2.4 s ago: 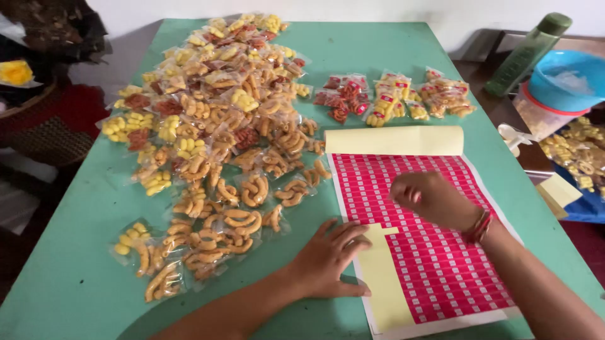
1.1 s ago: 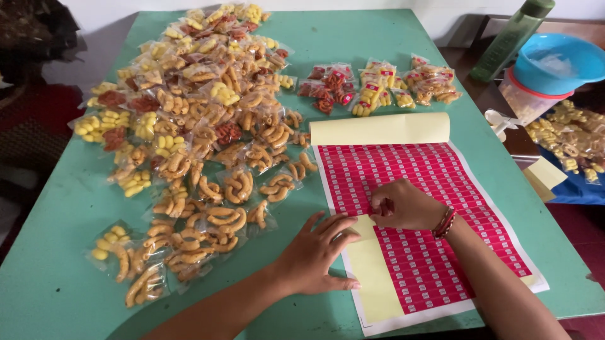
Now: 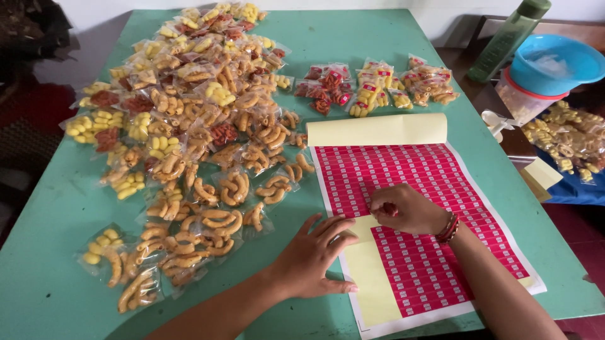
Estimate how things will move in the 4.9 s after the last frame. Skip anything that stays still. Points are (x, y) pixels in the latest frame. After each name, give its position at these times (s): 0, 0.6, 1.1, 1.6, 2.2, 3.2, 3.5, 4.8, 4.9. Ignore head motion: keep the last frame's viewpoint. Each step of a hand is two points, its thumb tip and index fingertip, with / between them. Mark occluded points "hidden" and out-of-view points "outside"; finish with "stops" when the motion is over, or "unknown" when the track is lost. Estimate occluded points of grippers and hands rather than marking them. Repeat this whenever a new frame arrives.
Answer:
clear packet of curved orange snacks: (274, 188) (274, 188) (274, 188) (274, 188) (274, 188) (282, 188) (290, 187) (301, 210) (303, 211)
left hand: (356, 288)/(355, 239) (356, 289)/(356, 239) (356, 289)/(355, 240) (355, 288)/(355, 239) (339, 249)/(337, 215) (287, 201)/(268, 176) (298, 202)/(281, 179) (314, 208)/(308, 202) (313, 209)/(310, 204)
right hand: (372, 216)/(375, 220) (377, 210)/(378, 215) (378, 209)/(379, 214) (380, 210)/(380, 217) stops

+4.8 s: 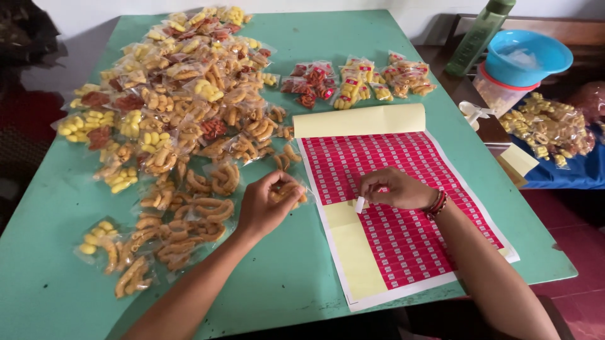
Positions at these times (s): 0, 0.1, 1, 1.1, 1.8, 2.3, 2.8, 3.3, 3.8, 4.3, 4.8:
clear packet of curved orange snacks: (288, 194) (290, 195) (298, 202) (298, 202) (295, 196) (314, 199) (317, 202) stops
small red sticker label: (360, 204) (360, 204) (360, 204) (360, 203) (352, 194) (337, 196) (336, 196) (333, 199) hidden hidden hidden
left hand: (301, 192)/(295, 187) (299, 192)/(297, 189) (310, 196)/(304, 196) (301, 188)/(303, 199) (308, 205)/(315, 199) (324, 198)/(321, 192) (321, 196)/(327, 201) (313, 195)/(325, 198) (327, 213)/(326, 196) (330, 214)/(330, 197) (330, 213)/(331, 198)
right hand: (365, 196)/(359, 199) (365, 196)/(359, 200) (368, 196)/(362, 200) (368, 197)/(362, 200) (368, 192)/(359, 196) (349, 196)/(349, 200) (350, 196)/(346, 198) (339, 206)/(340, 210) (341, 205)/(341, 209) (336, 204)/(337, 209) (331, 207)/(334, 210)

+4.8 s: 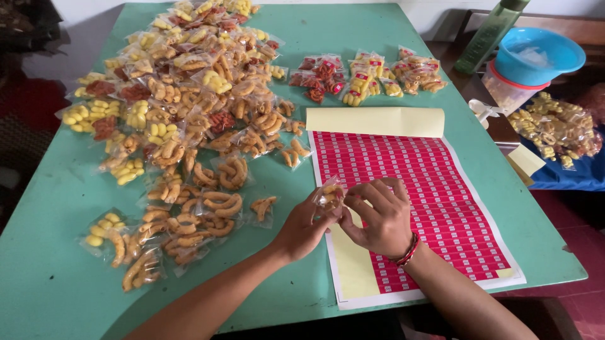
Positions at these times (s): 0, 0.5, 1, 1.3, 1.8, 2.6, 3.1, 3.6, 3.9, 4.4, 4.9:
left hand: (342, 209)/(342, 194) (341, 208)/(344, 193) (336, 202)/(337, 187) (332, 198)/(342, 194) (331, 199)/(339, 198) (321, 191)/(335, 198) (332, 214)/(333, 197) (336, 215)/(338, 194) stops

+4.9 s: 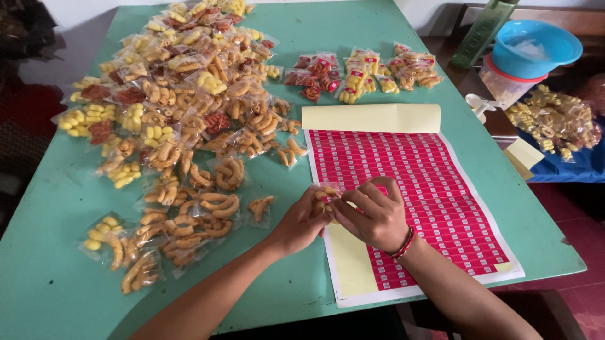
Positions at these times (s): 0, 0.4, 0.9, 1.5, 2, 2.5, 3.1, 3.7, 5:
left hand: (336, 215)/(334, 200) (327, 198)/(330, 196) (320, 196)/(328, 193) (324, 195)/(324, 198) (332, 196)/(336, 205) (332, 196)/(336, 211) (324, 199)/(338, 194) (321, 202)/(333, 207) (318, 189)/(327, 212)
right hand: (335, 203)/(341, 206) (331, 204)/(338, 205) (342, 188)/(342, 189) (328, 201)/(342, 217) (333, 191)/(337, 215) (337, 189)/(340, 213) (339, 184)/(341, 210) (332, 197)/(339, 218) (340, 195)/(338, 219)

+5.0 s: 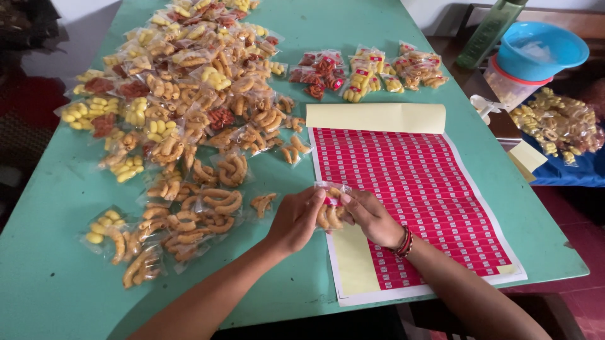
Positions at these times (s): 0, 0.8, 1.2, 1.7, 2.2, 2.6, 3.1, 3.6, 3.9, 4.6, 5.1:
left hand: (322, 187)/(331, 210) (328, 192)/(329, 212) (317, 187)/(325, 214) (320, 187)/(332, 214) (334, 201)/(335, 204) (327, 201)/(335, 197) (322, 202)/(335, 198) (331, 202)/(333, 205) (328, 198)/(333, 207) (316, 185)/(327, 214) (335, 202)/(336, 206)
right hand: (344, 194)/(341, 218) (333, 210)/(337, 226) (338, 210)/(331, 223) (340, 210)/(333, 223) (347, 196)/(334, 214) (346, 194)/(335, 211) (344, 194)/(334, 212) (339, 209)/(331, 220) (335, 210)/(333, 223) (338, 207)/(330, 219) (340, 205)/(334, 217)

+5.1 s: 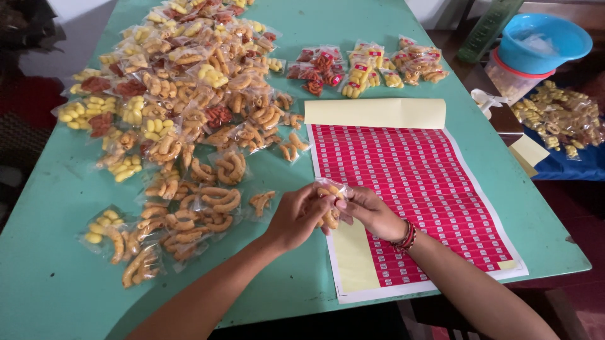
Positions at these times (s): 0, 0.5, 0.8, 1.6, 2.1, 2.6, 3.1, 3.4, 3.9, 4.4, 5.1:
clear packet of curved orange snacks: (331, 202) (333, 204) (335, 204) (365, 159) (428, 125) (370, 148) (355, 165) (401, 72) (428, 38) (423, 55) (423, 55)
small red sticker label: (330, 200) (335, 200) (335, 198) (374, 149) (450, 121) (388, 144) (368, 165) (419, 78) hidden hidden hidden
left hand: (334, 199)/(335, 203) (333, 196)/(337, 204) (327, 199)/(339, 202) (337, 220)/(347, 181) (362, 267)/(361, 206) (361, 267)/(358, 208) (361, 267)/(356, 207) (360, 266)/(355, 203) (358, 245)/(358, 202) (356, 239)/(349, 191) (346, 243)/(336, 188)
right hand: (340, 202)/(333, 214) (342, 196)/(334, 212) (342, 193)/(331, 210) (386, 150)/(362, 151) (458, 126)/(451, 112) (384, 145)/(370, 139) (372, 172)/(358, 165) (414, 76)/(409, 87) (437, 43)/(435, 38) (441, 53)/(439, 59) (369, 209)/(362, 201)

